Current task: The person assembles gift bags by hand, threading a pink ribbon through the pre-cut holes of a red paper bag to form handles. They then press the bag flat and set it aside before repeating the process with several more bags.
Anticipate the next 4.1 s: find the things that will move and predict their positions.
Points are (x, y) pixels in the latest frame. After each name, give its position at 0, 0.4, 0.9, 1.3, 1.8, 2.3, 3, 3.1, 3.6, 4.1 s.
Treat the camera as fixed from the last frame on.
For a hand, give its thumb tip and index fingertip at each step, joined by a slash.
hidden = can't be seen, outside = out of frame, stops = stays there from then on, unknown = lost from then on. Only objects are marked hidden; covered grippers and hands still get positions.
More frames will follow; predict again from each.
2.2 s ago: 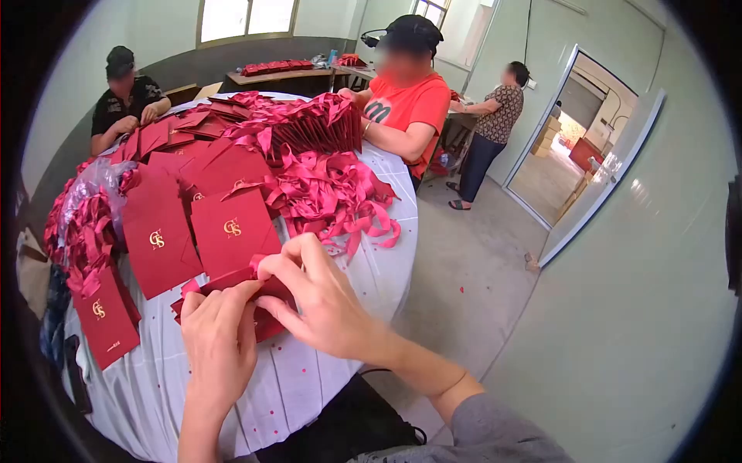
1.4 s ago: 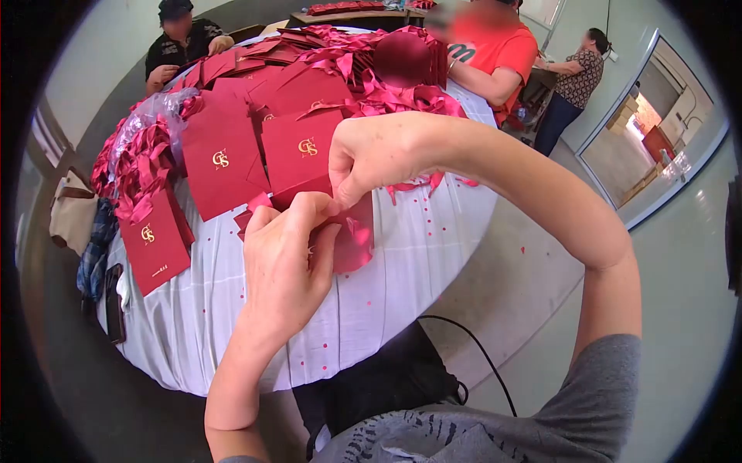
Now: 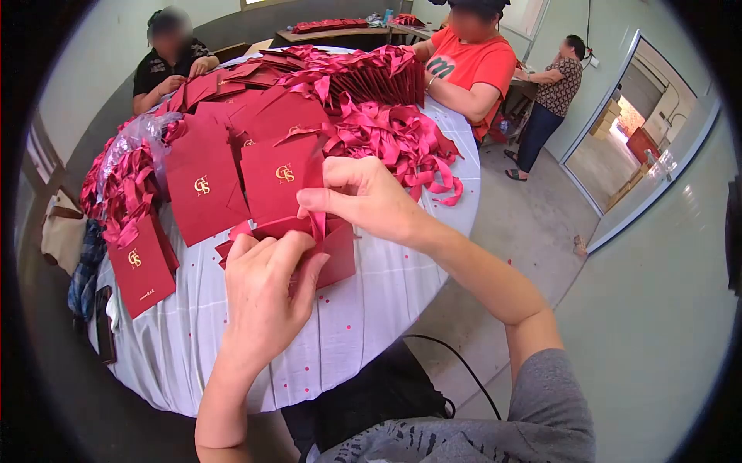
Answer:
red paper gift bag: (322, 255) (321, 252) (321, 253) (320, 255) (323, 254) (328, 259) (332, 264) (330, 265) (326, 290) (315, 289)
pink satin ribbon: (318, 218) (314, 195) (340, 200) (325, 198) (328, 183) (337, 186) (324, 196) (329, 192) (325, 192) (294, 254)
left hand: (316, 258)/(307, 254) (319, 257)/(310, 258) (322, 257)/(311, 257) (323, 258)/(312, 259) (326, 258)/(311, 260) (328, 260)/(312, 264) (328, 255)/(310, 261) (327, 253)/(310, 261) (288, 270)/(294, 246) (252, 270)/(240, 277)
right hand: (301, 203)/(313, 214) (317, 183)/(328, 180) (341, 197)/(349, 219) (319, 218)/(305, 206) (316, 157)/(319, 151) (328, 130)/(329, 151) (314, 214)/(305, 214) (317, 207)/(313, 215) (316, 201)/(311, 205) (321, 202)/(318, 216)

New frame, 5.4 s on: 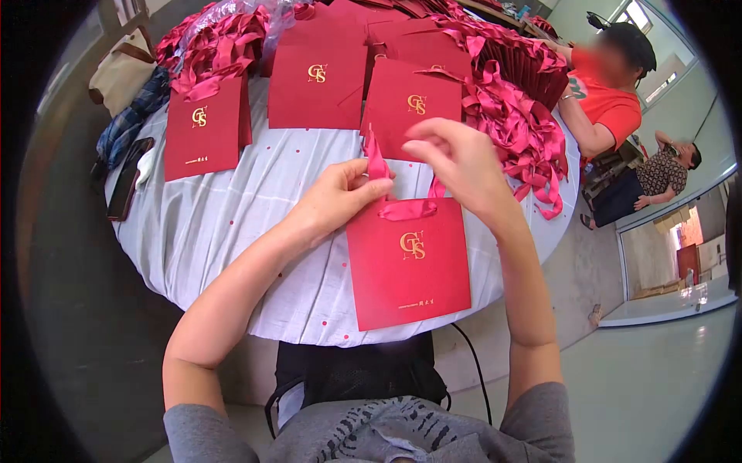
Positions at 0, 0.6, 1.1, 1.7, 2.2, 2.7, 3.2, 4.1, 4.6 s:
red paper gift bag: (409, 262) (419, 267) (421, 264) (415, 263) (401, 249) (387, 240) (405, 216) (389, 228) (390, 226)
pink satin ribbon: (400, 206) (387, 201) (389, 196) (397, 210) (392, 197) (381, 184) (394, 159) (390, 166) (382, 163)
left hand: (388, 179)/(390, 182) (401, 224)/(403, 190) (395, 220)/(399, 197) (392, 213)/(395, 180) (374, 159)/(380, 141) (354, 145)/(362, 132) (374, 173)/(381, 155) (368, 173)/(370, 168) (369, 176)/(369, 170)
right hand: (412, 144)/(417, 141) (376, 181)/(378, 182) (376, 173)/(386, 168) (414, 210)/(422, 201) (425, 163)/(444, 188) (413, 167)/(424, 177) (426, 136)/(440, 130) (403, 170)/(410, 162) (401, 176)/(412, 169)

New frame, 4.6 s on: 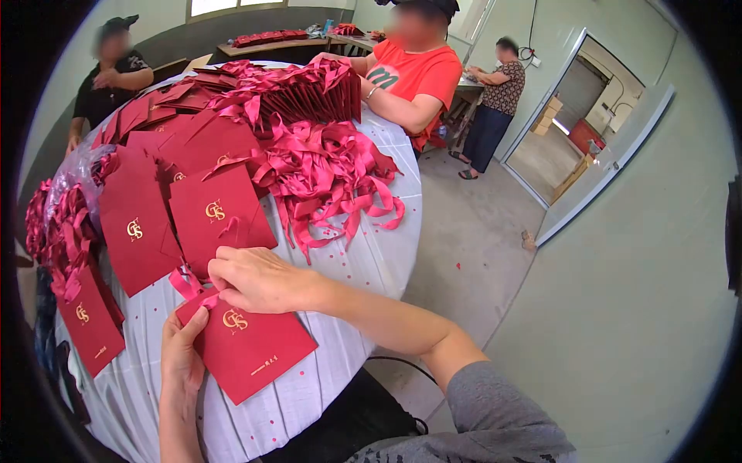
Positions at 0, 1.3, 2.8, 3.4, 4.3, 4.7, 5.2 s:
red paper gift bag: (247, 336) (255, 337) (232, 328) (139, 366) (96, 332) (76, 306) (81, 295)
pink satin ribbon: (204, 294) (205, 304) (198, 291) (108, 337) (71, 304) (52, 274) (61, 271)
stack of red bags with ribbon handles: (89, 318) (89, 318) (89, 318) (89, 318) (90, 317) (73, 291) (79, 281)
left hand: (204, 308)/(205, 298) (215, 312)/(217, 301) (185, 308)/(185, 279) (63, 329)/(73, 318) (77, 321)/(70, 314) (55, 299)/(41, 289) (86, 309)/(53, 301)
right hand: (225, 293)/(228, 283) (208, 292)/(216, 287) (207, 232)/(209, 259) (113, 284)/(113, 286) (93, 320)/(96, 282) (77, 286)/(72, 240) (87, 293)/(76, 238)

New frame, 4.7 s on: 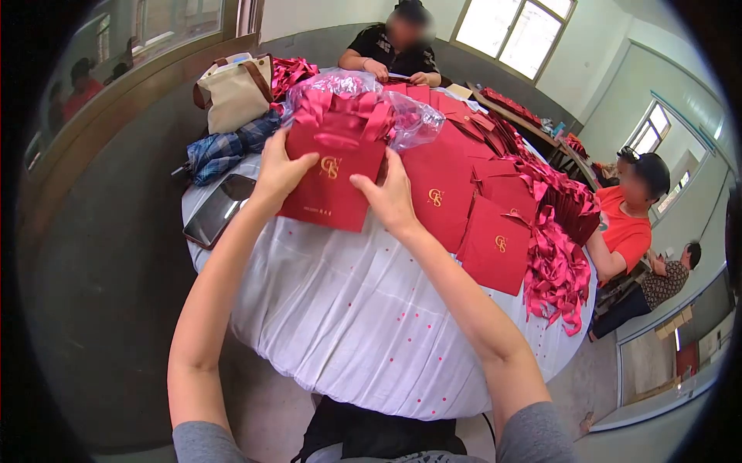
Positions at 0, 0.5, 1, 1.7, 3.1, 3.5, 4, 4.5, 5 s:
red paper gift bag: (497, 245) (497, 245) (497, 245) (507, 256) (530, 313) (528, 302) (518, 297) (500, 302) (501, 304)
pink satin ribbon: hidden hidden hidden hidden (585, 297) (566, 306) (583, 296) (530, 320) (527, 329)
left hand: (313, 155)/(295, 131) (322, 192)/(291, 150) (386, 211)/(391, 174) (490, 227)/(500, 215) (499, 288)/(518, 277) (494, 284)/(506, 273) (486, 277)/(503, 265) (473, 275)/(483, 257) (474, 279)/(489, 264)
right hand: (355, 176)/(381, 145) (355, 189)/(388, 149) (528, 243)/(532, 236) (552, 249)/(557, 245) (584, 304)/(588, 289) (576, 293)/(576, 279) (594, 278)/(579, 256) (532, 291)/(515, 279) (517, 286)/(507, 287)

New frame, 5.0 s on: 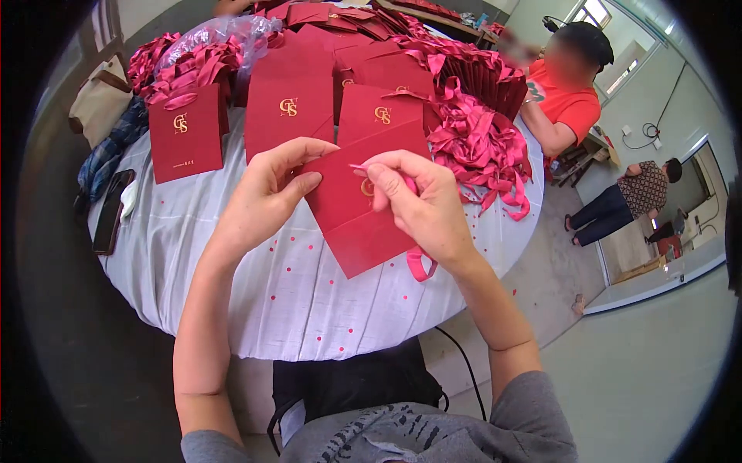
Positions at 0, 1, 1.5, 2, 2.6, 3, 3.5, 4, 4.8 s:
red paper gift bag: (362, 199) (380, 184) (448, 187) (454, 190) (458, 192) (458, 200) (425, 239) (426, 233) (429, 210)
pink satin ribbon: (413, 226) (371, 190) (449, 243) (447, 249) (409, 294) (416, 303) (430, 289) (419, 283) (414, 251)
left hand: (318, 177)/(334, 152) (339, 191)/(355, 161) (376, 205)/(402, 180) (381, 218)/(412, 187) (383, 220)/(414, 190) (376, 215)/(400, 196) (383, 219)/(402, 198) (366, 212)/(377, 197) (387, 216)/(408, 187)
right hand: (375, 170)/(364, 175) (371, 193)/(383, 193) (389, 210)/(400, 211) (390, 210)/(406, 209) (392, 206)/(406, 212) (390, 214)/(402, 213) (417, 188)/(421, 195) (397, 207)/(393, 199) (400, 128)/(388, 142)

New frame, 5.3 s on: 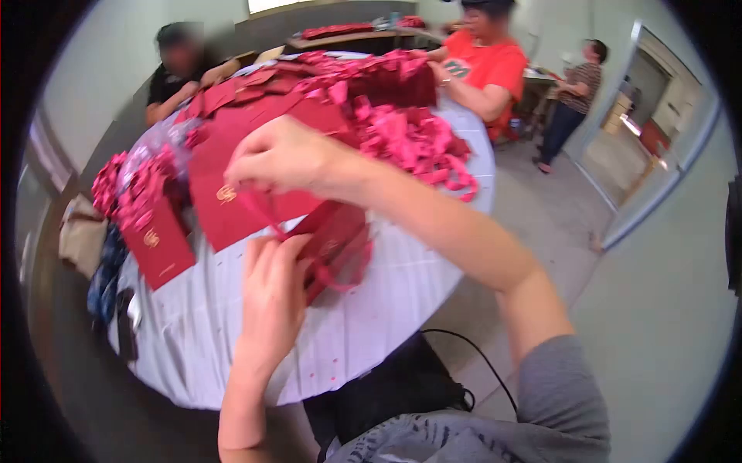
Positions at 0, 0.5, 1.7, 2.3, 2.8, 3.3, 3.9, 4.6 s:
red paper gift bag: (330, 243) (335, 255) (336, 242) (345, 238) (312, 234) (290, 246) stops
pink satin ribbon: (325, 272) (324, 271) (397, 265) (431, 229) (335, 274) (303, 259) (303, 258) (306, 265)
left hand: (298, 266)/(305, 240) (293, 260)/(299, 245) (288, 240)/(286, 233) (309, 237)/(317, 221) (292, 218)/(297, 203) (278, 216)/(283, 209) stops
right hand: (227, 176)/(233, 187) (232, 163)/(240, 161) (439, 273)/(436, 262) (460, 228)/(458, 220) (356, 232)/(347, 236) (310, 228)/(316, 233) (305, 226)/(314, 232) (302, 224)/(312, 232)

